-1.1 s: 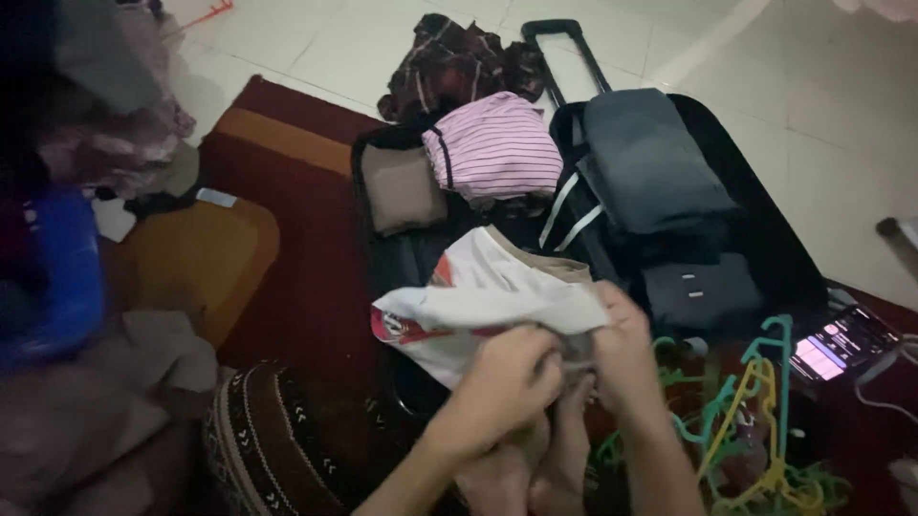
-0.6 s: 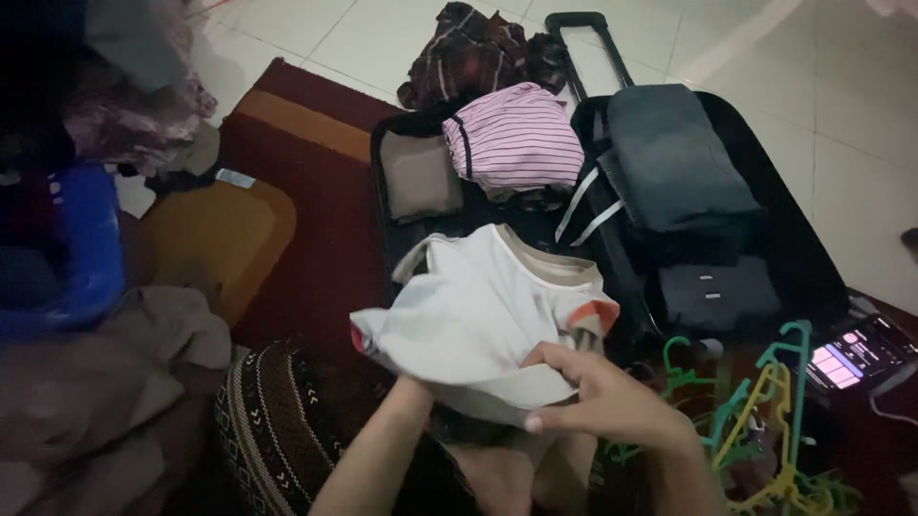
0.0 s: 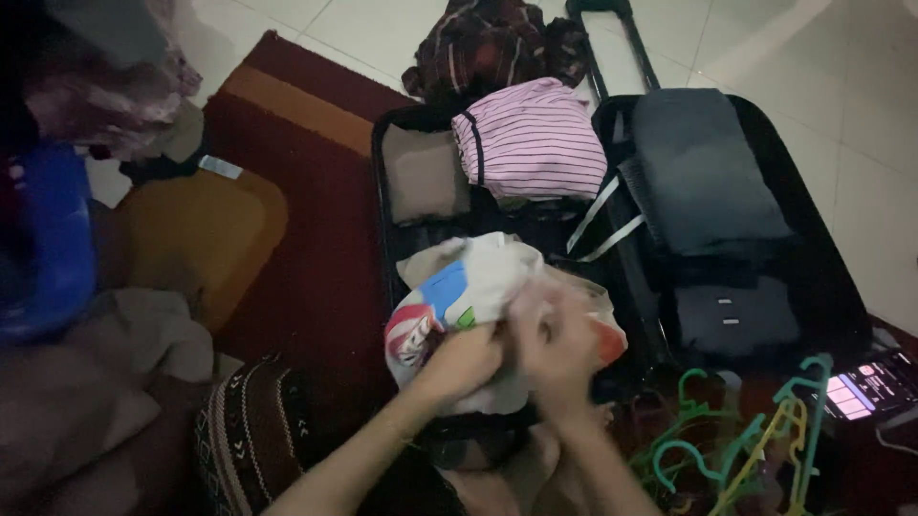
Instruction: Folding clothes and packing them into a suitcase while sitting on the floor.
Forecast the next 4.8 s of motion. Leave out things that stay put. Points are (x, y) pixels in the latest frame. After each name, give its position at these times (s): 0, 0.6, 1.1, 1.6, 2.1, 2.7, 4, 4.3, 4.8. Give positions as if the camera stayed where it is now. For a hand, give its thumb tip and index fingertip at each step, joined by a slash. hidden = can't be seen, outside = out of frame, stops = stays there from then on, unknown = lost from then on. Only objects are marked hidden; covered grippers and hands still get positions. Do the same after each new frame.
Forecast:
white printed shirt with orange and beige sleeves: (495, 308) (499, 300) (576, 275) (572, 317) (593, 307) (573, 288) (539, 285) (528, 279) (503, 280)
left hand: (504, 332)/(503, 324) (461, 275)/(460, 267) (495, 255)/(504, 245) (558, 275)/(566, 285) (538, 298)/(560, 262) (539, 305)/(552, 294) (436, 208)/(450, 198) (418, 195)/(424, 174) (482, 277)/(490, 274)
right hand: (524, 298)/(543, 278) (563, 335)/(560, 300) (708, 286)/(699, 249) (605, 349)/(611, 315) (696, 313)/(684, 315) (700, 306)/(663, 301) (686, 298)/(682, 310) (665, 297)/(675, 285) (553, 356)/(552, 309)

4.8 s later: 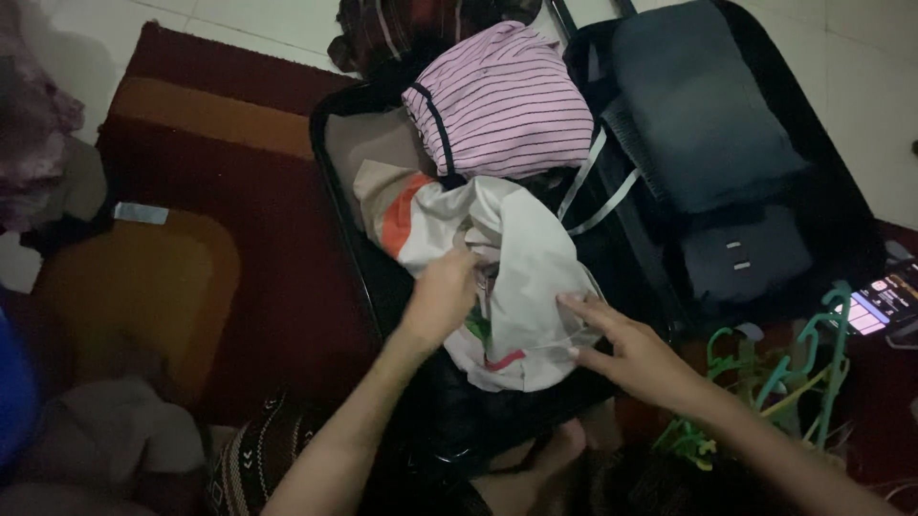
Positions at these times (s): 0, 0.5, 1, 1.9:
white printed shirt with orange and beige sleeves: (495, 275) (500, 292) (514, 293) (546, 274)
left hand: (470, 275)/(478, 269) (523, 317)/(515, 295) (484, 266)/(484, 245) (502, 276)/(513, 256)
right hand: (571, 355)/(558, 301) (554, 375)/(535, 352) (600, 319)/(601, 278) (666, 279)/(690, 239)

